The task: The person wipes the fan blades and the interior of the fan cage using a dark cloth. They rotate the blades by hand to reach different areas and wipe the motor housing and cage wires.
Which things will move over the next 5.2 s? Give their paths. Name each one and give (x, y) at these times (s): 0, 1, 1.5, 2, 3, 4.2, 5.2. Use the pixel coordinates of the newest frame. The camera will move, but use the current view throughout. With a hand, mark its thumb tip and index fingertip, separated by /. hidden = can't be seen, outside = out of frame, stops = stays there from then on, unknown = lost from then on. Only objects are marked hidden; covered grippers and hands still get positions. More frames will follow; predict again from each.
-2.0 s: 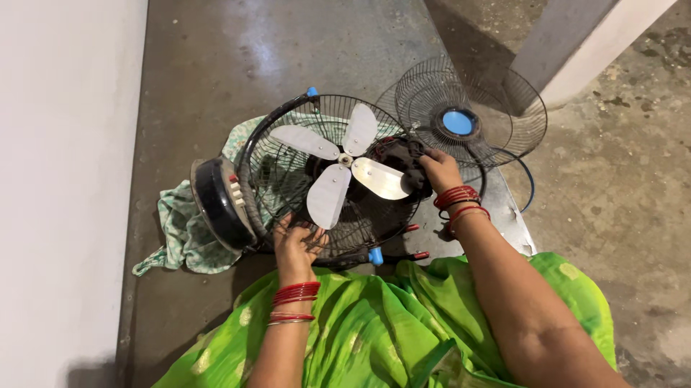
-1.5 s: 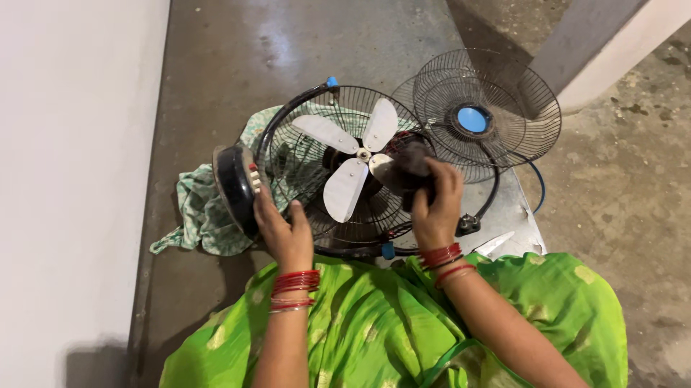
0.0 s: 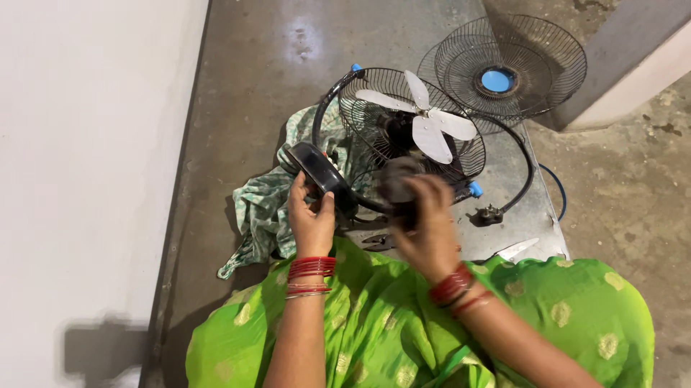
black table fan with white blades: (394, 138) (402, 136) (404, 140) (407, 141) (406, 143) (399, 163) (395, 170)
dark wiping cloth: (401, 189) (378, 231) (357, 207) (398, 230) (426, 228) (419, 235) hidden
left hand: (330, 195)/(303, 171) (338, 208)/(314, 180) (337, 210)/(312, 181) (337, 211)/(312, 181) (380, 226)/(387, 191) (404, 252)/(422, 228) (393, 231)/(372, 201)
right hand: (397, 221)/(409, 181) (401, 229)/(397, 213) (365, 210)/(356, 184) (414, 230)/(400, 203) (393, 239)/(385, 225) (435, 245)/(432, 228) (363, 226)/(351, 204)

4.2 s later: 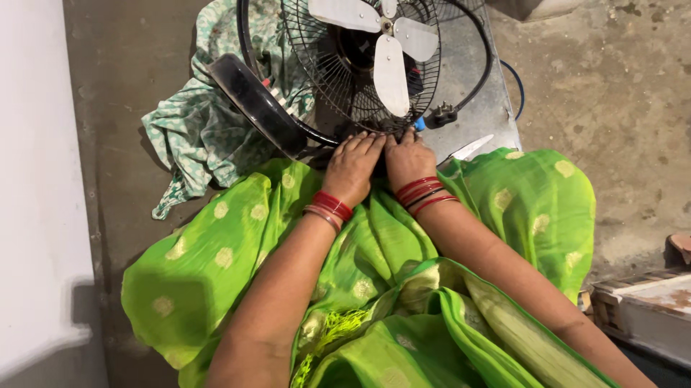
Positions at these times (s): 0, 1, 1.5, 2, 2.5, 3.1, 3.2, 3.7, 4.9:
dark wiping cloth: (378, 145) hidden hidden hidden (301, 119) (275, 93) (287, 105) (320, 197) (373, 170)
left hand: (362, 165)/(379, 136) (344, 138)/(318, 104) (346, 144)/(345, 128) (355, 139)/(351, 123) (201, 101)/(203, 69) (178, 116)/(172, 81) (180, 117)/(178, 80) (209, 95)/(188, 75) outside
right hand: (395, 155)/(392, 137) (312, 137)/(296, 112) (303, 137)/(294, 113) (304, 149)/(296, 127) (293, 129)/(275, 95) (263, 119)/(238, 90) (286, 138)/(252, 108) (337, 185)/(318, 175) (401, 134)/(398, 129)

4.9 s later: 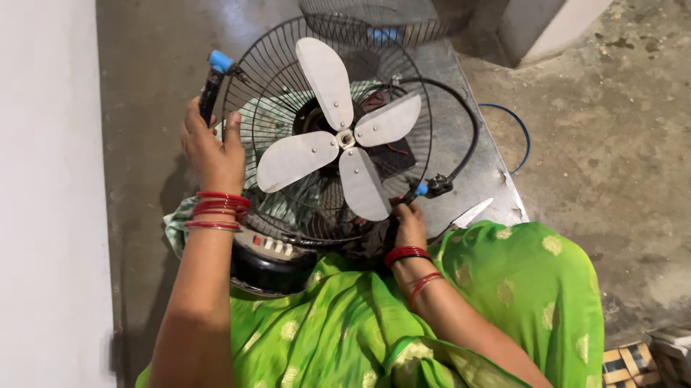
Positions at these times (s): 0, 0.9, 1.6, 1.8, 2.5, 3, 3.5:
black table fan with white blades: (329, 156) (252, 123) (300, 139) (285, 136) (280, 104) (274, 88) (271, 90)
dark wiping cloth: (375, 241) (359, 138) (383, 194) (376, 185) (361, 141) (343, 190) (334, 167)
wire front grille with blue cap: (383, 24) hidden (137, 11) (93, 11) hidden hidden (123, 64)
left hand: (237, 119)/(201, 98) (159, 186)/(135, 193) (204, 194)/(166, 209) (196, 197)/(167, 211) (205, 172)/(173, 192) (231, 158)/(171, 166) (234, 158)/(154, 163)
right hand: (398, 204)/(394, 197) (360, 95)/(367, 51) (391, 129)/(389, 132) (383, 129)/(387, 118) (358, 78)/(365, 60) (343, 163)/(350, 160) (338, 178)/(326, 157)

